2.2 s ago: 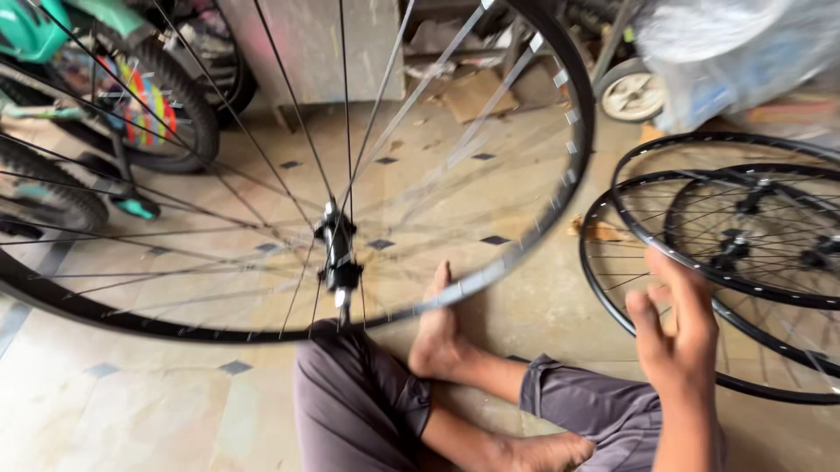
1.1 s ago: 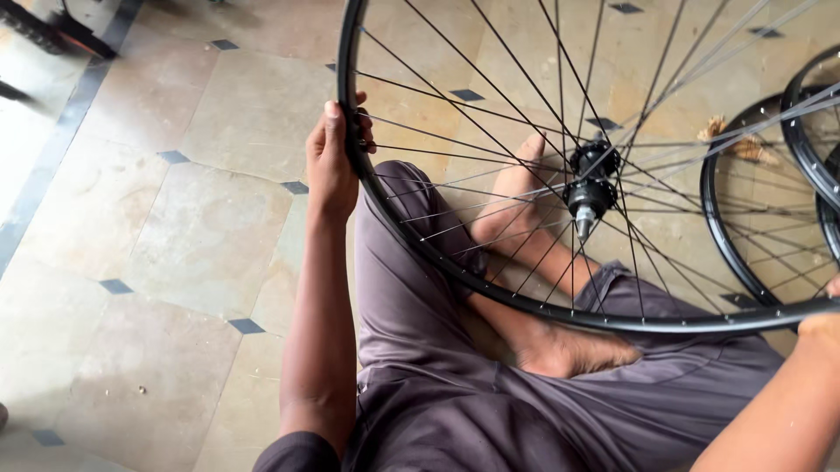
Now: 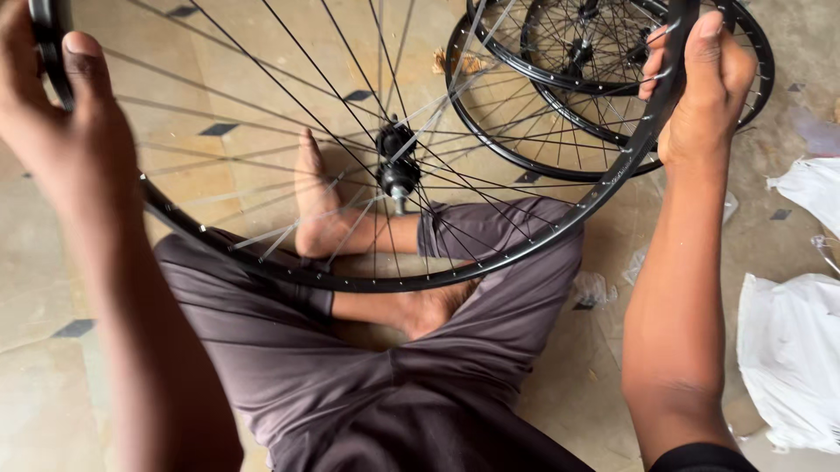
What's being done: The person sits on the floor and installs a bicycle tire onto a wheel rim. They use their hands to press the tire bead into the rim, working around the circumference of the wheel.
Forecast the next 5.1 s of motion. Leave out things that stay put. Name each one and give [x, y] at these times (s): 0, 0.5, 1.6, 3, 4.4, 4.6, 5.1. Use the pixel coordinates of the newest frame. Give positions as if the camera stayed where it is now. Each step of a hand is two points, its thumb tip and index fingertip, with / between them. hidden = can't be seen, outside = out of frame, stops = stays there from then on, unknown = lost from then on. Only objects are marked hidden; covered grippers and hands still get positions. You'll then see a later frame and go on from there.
black spoked bicycle wheel: [396, 155] [370, 140] [353, 138] [346, 116] [349, 104] [344, 120] [338, 128]
left hand: [72, 42]/[33, 10] [564, 281]/[583, 269] [568, 266]/[583, 250] [546, 256]/[558, 235] [528, 252]/[546, 230] [562, 245]/[577, 224] [559, 243]/[569, 211]
right hand: [724, 29]/[665, 59] [665, 28]/[666, 49] [652, 16]/[649, 32] [576, 64]/[598, 16] [570, 85]/[586, 34] [580, 108]/[597, 60] [577, 127]/[597, 75]

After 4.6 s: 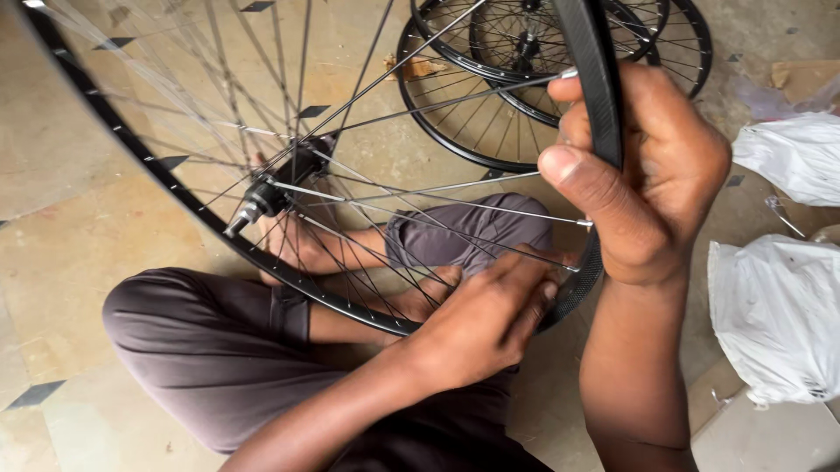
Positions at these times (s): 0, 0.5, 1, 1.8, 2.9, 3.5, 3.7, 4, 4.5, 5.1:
black spoked bicycle wheel: [286, 180] [280, 191] [283, 191] [256, 151] [259, 159] [259, 149] [251, 147] [241, 144] [240, 146] [170, 116]
left hand: [550, 291]/[564, 264] [546, 287]/[554, 251] [536, 293]/[551, 265] [493, 301]/[507, 283] [525, 281]/[534, 262] [511, 278]/[518, 254] [512, 280]/[517, 256] [487, 276]/[495, 254] [522, 237]/[525, 192] [458, 225]/[470, 200]
right hand: [558, 155]/[571, 97] [557, 178]/[573, 114] [555, 173]/[568, 106] [526, 39]/[535, 11] [525, 53]/[539, 33] [514, 51]/[526, 30] [513, 50]/[524, 32] [506, 49]/[518, 33] [498, 44]/[514, 20] [441, 102]/[470, 59]

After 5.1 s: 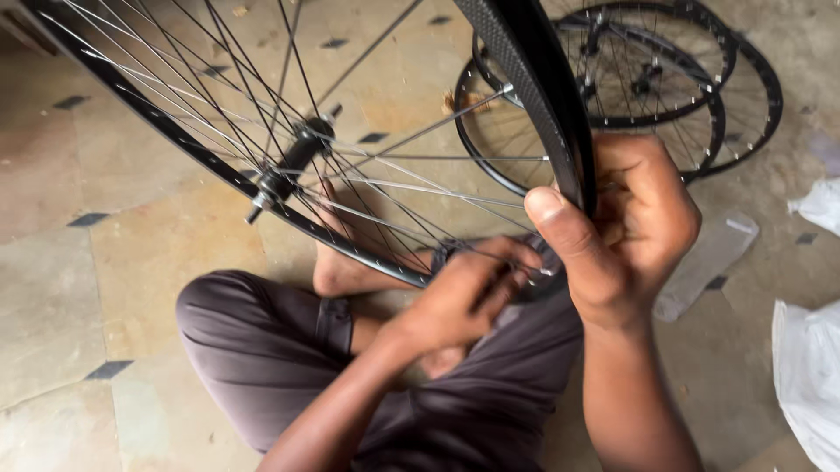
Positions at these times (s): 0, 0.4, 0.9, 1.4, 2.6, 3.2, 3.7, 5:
black spoked bicycle wheel: [294, 160] [301, 151] [319, 161] [338, 155] [312, 132] [307, 135] [307, 152] [316, 149]
left hand: [521, 276]/[535, 254] [522, 262]/[528, 244] [517, 286]/[537, 268] [559, 282]/[567, 260] [497, 288]/[504, 269] [492, 289]/[506, 257] [501, 276]/[518, 249] [504, 273]/[523, 260]
right hand: [540, 182]/[568, 144] [506, 77]/[525, 53] [569, 118]/[586, 66] [590, 130]/[606, 77] [529, 184]/[555, 148] [520, 88]/[541, 83] [529, 126]/[552, 123] [512, 128]/[540, 132]

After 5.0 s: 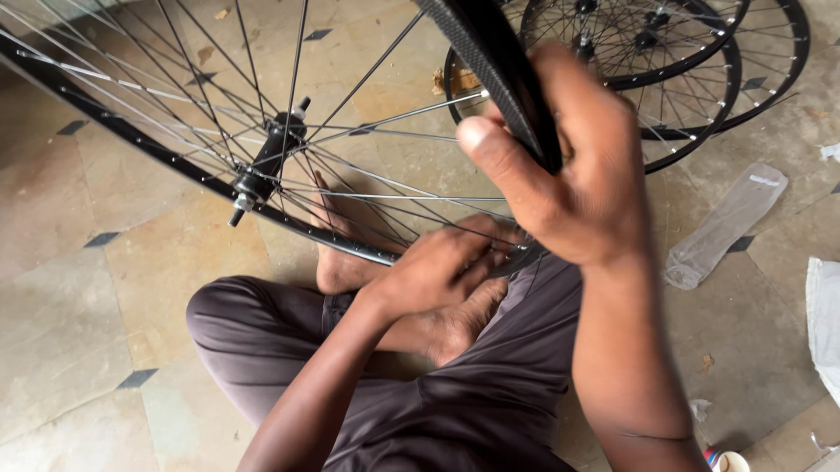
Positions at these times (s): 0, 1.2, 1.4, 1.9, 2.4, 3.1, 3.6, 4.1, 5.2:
black spoked bicycle wheel: [270, 157] [274, 152] [274, 150] [273, 150] [277, 148] [271, 149] [260, 139] [273, 148] [262, 157]
left hand: [496, 258]/[515, 242] [504, 283]/[500, 250] [506, 288]/[496, 255] [498, 279]/[504, 251] [482, 280]/[485, 266] [480, 269]/[490, 247] [457, 255]/[463, 235] [472, 273]/[481, 255] [464, 260]/[471, 239]
right hand: [459, 113]/[491, 114] [513, 124]/[531, 125] [505, 126]/[525, 136] [500, 133]/[521, 135] [478, 144]/[499, 145] [437, 113]/[473, 86] [408, 45]/[435, 41] [471, 79]/[496, 89] [427, 91]/[464, 109]

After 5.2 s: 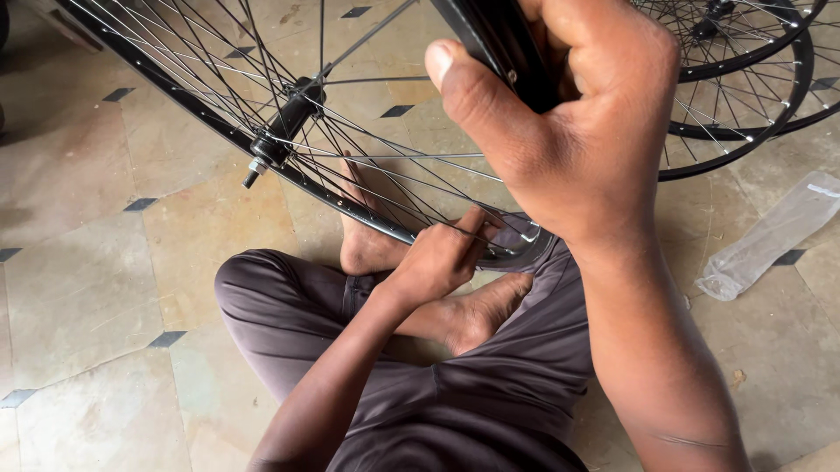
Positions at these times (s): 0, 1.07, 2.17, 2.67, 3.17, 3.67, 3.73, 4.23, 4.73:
black spoked bicycle wheel: [287, 123] [289, 119] [306, 126] [307, 126] [299, 119] [283, 109] [282, 112] [287, 112] [314, 102]
left hand: [485, 243]/[493, 223] [468, 266]/[484, 245] [519, 252]/[529, 226] [507, 246]/[514, 226] [504, 253]/[507, 237] [487, 245]/[511, 215] [492, 239]/[514, 209] [490, 234]/[511, 205] [490, 260]/[514, 237]
right hand: [456, 51]/[495, 73] outside/[467, 6] outside/[481, 29] outside/[473, 29] outside [494, 34]/outside [491, 41]/outside [496, 54]/[518, 29] outside/[510, 10]

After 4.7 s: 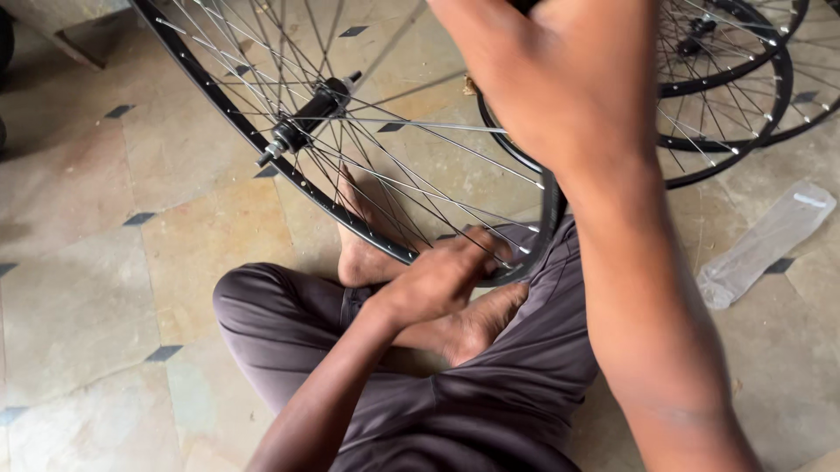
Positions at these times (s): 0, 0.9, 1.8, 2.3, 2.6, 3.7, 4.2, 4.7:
black spoked bicycle wheel: [310, 117] [316, 128] [314, 133] [316, 133] [310, 141] [310, 150] stops
left hand: [483, 269]/[505, 245] [509, 263]/[507, 246] [510, 259]/[501, 246] [500, 278]/[510, 259] [535, 272]/[543, 248] [544, 251]/[550, 224] [541, 250]/[553, 228] [530, 256]/[544, 235]
right hand: outside/[490, 31] [496, 20]/[531, 68] [477, 14]/[514, 69] [487, 29]/[512, 70] [491, 34]/[512, 64] [502, 58]/[519, 85] [497, 56]/[521, 93] [509, 65]/[522, 93]

